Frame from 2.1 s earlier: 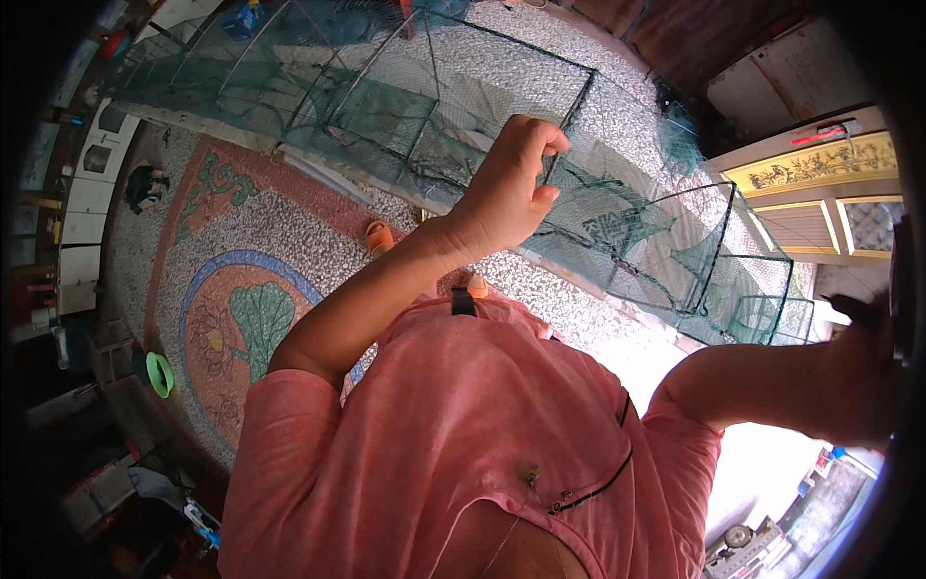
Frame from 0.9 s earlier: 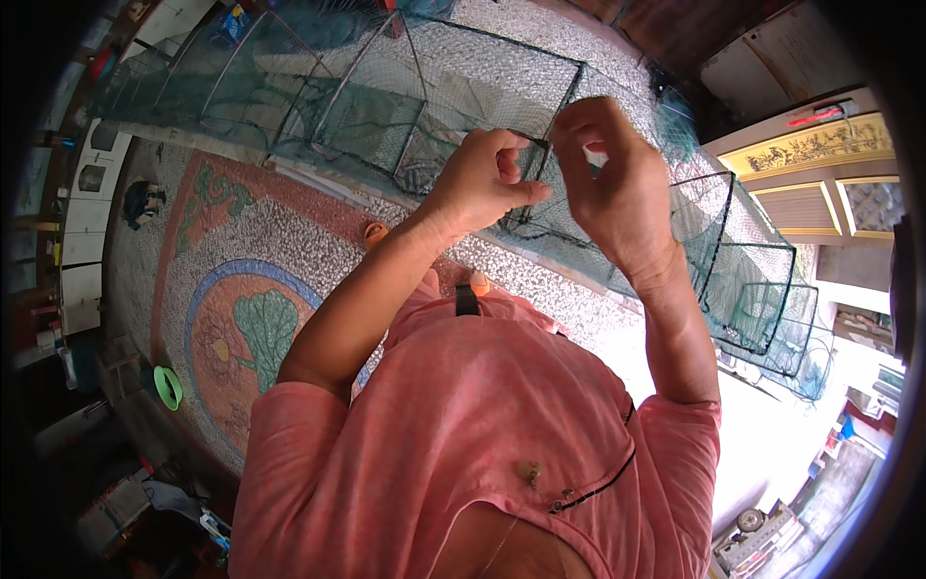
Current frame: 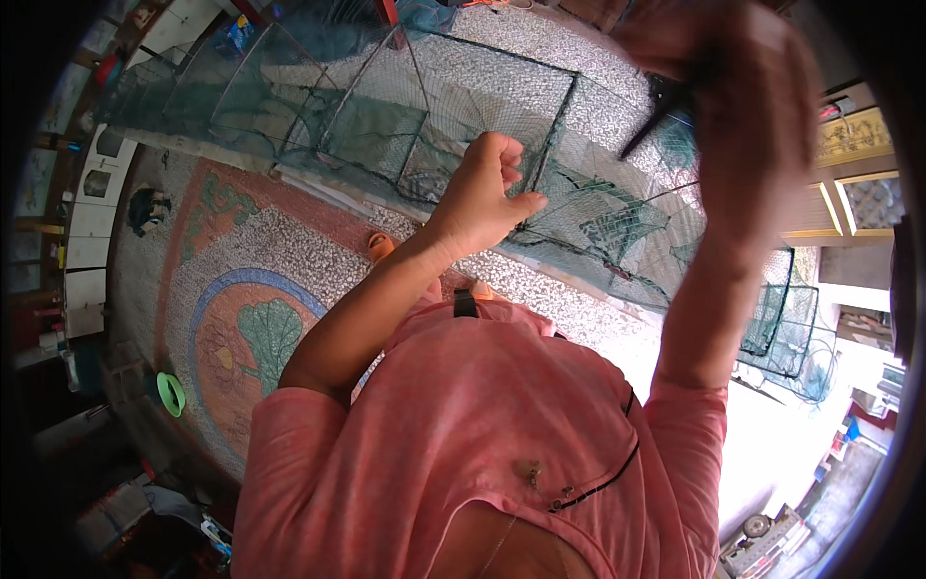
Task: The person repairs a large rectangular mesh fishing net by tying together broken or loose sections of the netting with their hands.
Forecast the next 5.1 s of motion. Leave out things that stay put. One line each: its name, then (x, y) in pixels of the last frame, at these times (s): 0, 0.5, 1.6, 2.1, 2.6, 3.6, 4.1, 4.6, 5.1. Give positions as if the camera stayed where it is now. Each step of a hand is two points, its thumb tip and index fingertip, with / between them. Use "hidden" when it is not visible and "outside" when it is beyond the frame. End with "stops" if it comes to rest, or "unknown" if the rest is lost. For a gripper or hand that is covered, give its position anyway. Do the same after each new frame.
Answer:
dark green netting needle wound with twine: (668, 104) (830, 372) (543, 165) (583, 114) (835, 377) (553, 182) (567, 185) (586, 190) (604, 194)
left hand: (539, 201)/(517, 149) (537, 199)/(554, 161) (533, 203)/(512, 175) (536, 202)/(501, 162) (547, 198)/(559, 165) (512, 219)/(516, 216) (510, 221)/(513, 217) (551, 205)/(568, 178) (498, 235)/(511, 236)

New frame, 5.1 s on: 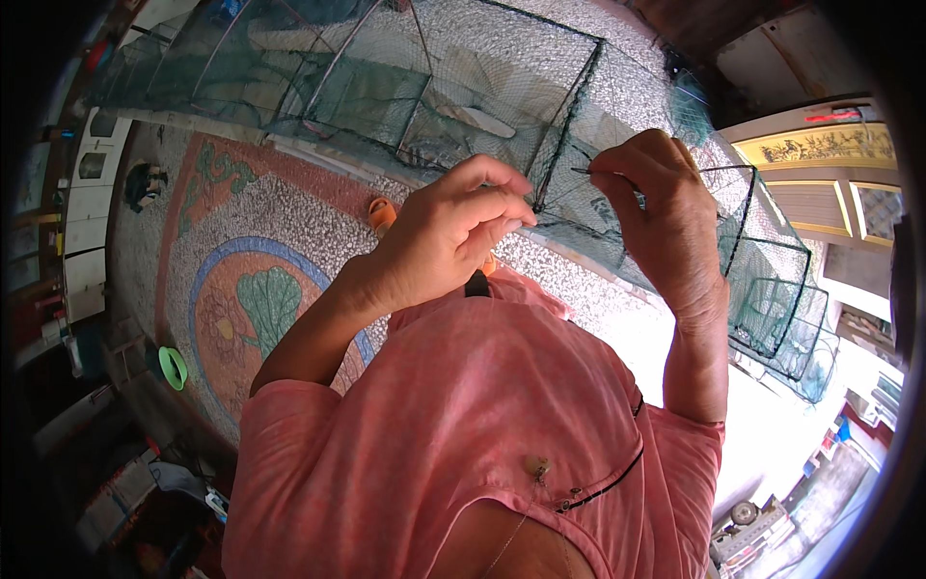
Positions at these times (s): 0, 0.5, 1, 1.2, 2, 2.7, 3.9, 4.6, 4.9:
dark green netting needle wound with twine: (634, 182) (570, 174) (642, 151) (727, 129) (629, 196) (602, 195) hidden (776, 274) (705, 241)
left hand: (510, 218)/(525, 220) (516, 214)/(524, 213) (511, 213)/(510, 199) (549, 194)/(550, 127) (513, 227)/(528, 228) (503, 209)/(512, 209) (520, 214)/(514, 170) (530, 207)/(551, 191) (491, 223)/(504, 224)
right hand: (609, 173)/(609, 171) (550, 164)/(554, 142) (443, 113)/(449, 100) (835, 86)/(764, 48) (602, 188)/(603, 185) (575, 189)/(583, 175) (438, 217)/(449, 196) (793, 278)/(777, 245) (739, 217)/(732, 204)

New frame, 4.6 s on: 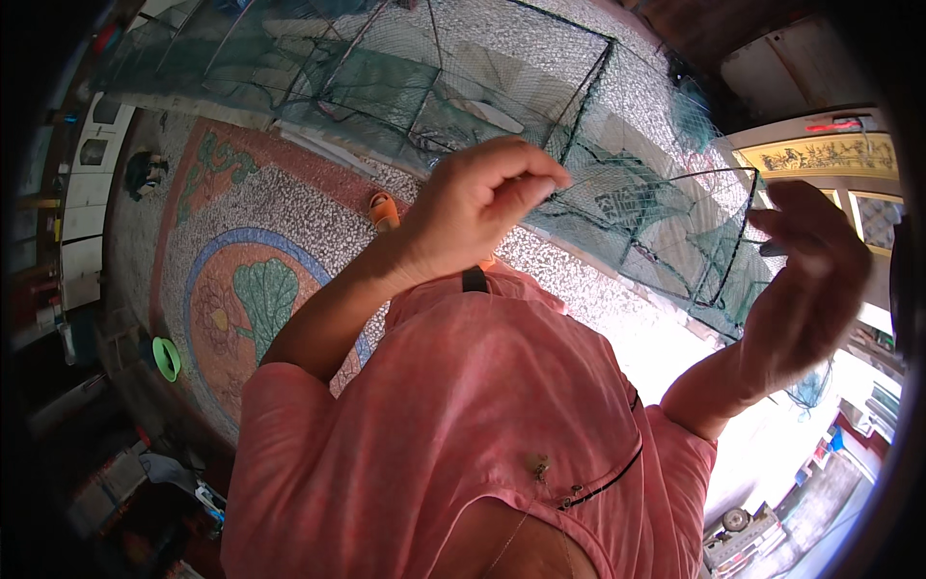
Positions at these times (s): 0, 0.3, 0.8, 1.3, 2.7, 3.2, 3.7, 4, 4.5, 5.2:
dark green netting needle wound with twine: (781, 248) (713, 221) (634, 199) (609, 195) (843, 373) (780, 289) (694, 215) (643, 182) (603, 178) (554, 174)
left hand: (542, 191)/(564, 176) (503, 206)/(516, 208) (490, 228)/(513, 230) (498, 200)/(517, 201) (523, 196)/(524, 170) (527, 177)/(522, 148) (523, 230)/(541, 233) (504, 239)/(528, 238) (522, 223)/(533, 221) (526, 234)/(532, 229)
right hand: (797, 250)/(781, 221) (741, 209)/(734, 196) (612, 198)/(611, 193) (590, 190)/(589, 188) unknown

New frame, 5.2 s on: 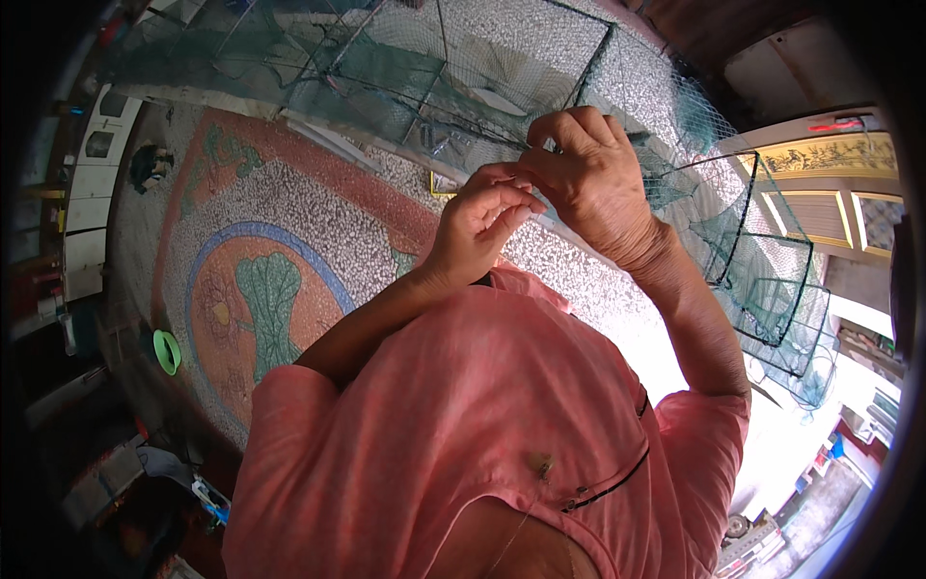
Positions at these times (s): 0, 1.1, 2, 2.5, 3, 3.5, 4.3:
dark green netting needle wound with twine: (557, 151) hidden (768, 333) (758, 302) (718, 302) (644, 188) (550, 96)
left hand: (529, 213)/(535, 207) (566, 174)/(567, 166) (531, 181)/(543, 182) (525, 185)/(538, 181) (515, 191)/(527, 185) (494, 192)/(510, 187) (496, 191)/(517, 192)

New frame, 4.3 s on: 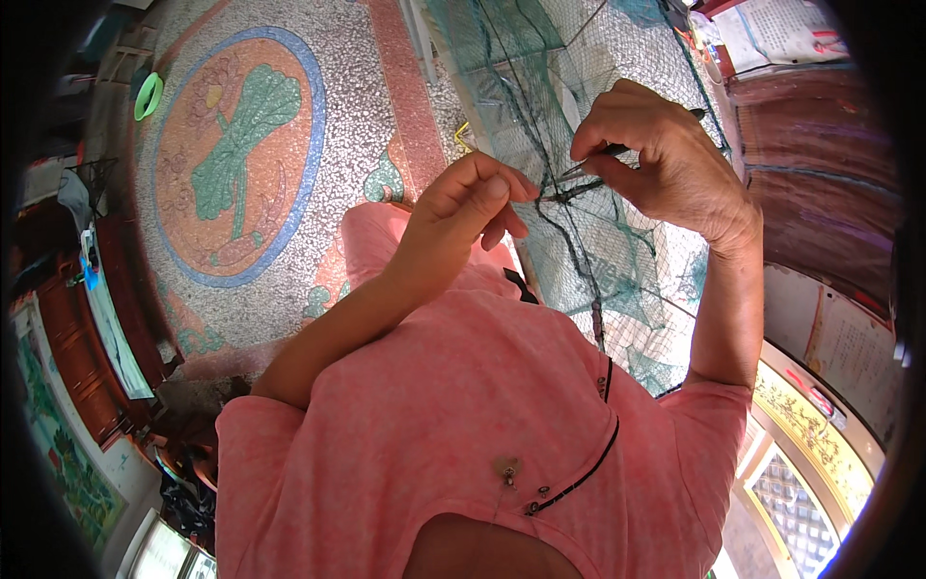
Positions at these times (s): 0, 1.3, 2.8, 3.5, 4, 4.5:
dark green netting needle wound with twine: (622, 146) (655, 128) (617, 144) (567, 157) (699, 184) (644, 155)
left hand: (498, 177)/(515, 194) (534, 255)/(556, 243) (477, 151)/(491, 177) (462, 158)/(483, 179) (548, 240)/(579, 209) (499, 158)/(518, 172)
right hand: (605, 159)/(597, 155) (722, 43)/(674, 54) (592, 155)/(592, 153) (537, 186)/(535, 169) (817, 201)/(741, 163) unknown

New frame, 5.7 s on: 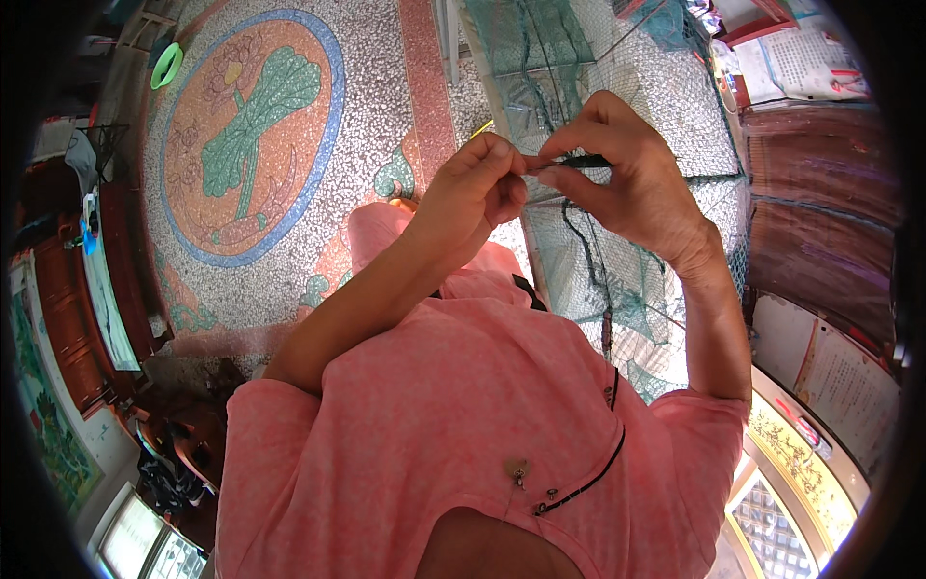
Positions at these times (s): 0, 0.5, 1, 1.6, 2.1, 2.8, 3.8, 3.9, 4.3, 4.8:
dark green netting needle wound with twine: (593, 161) (713, 174) (832, 211) (650, 140) (635, 139) hidden (672, 125) (666, 126) (630, 130) (586, 134)
left hand: (503, 142)/(513, 167) (563, 189)/(558, 155) (544, 155)/(554, 163) (522, 117)/(534, 142) (525, 127)/(535, 156) (531, 156)/(534, 160) (496, 96)/(511, 116) (496, 97)/(511, 118) (516, 115)/(527, 142) (501, 119)/(510, 134)
right hand: (568, 175)/(564, 156) (551, 271)/(569, 226) unknown

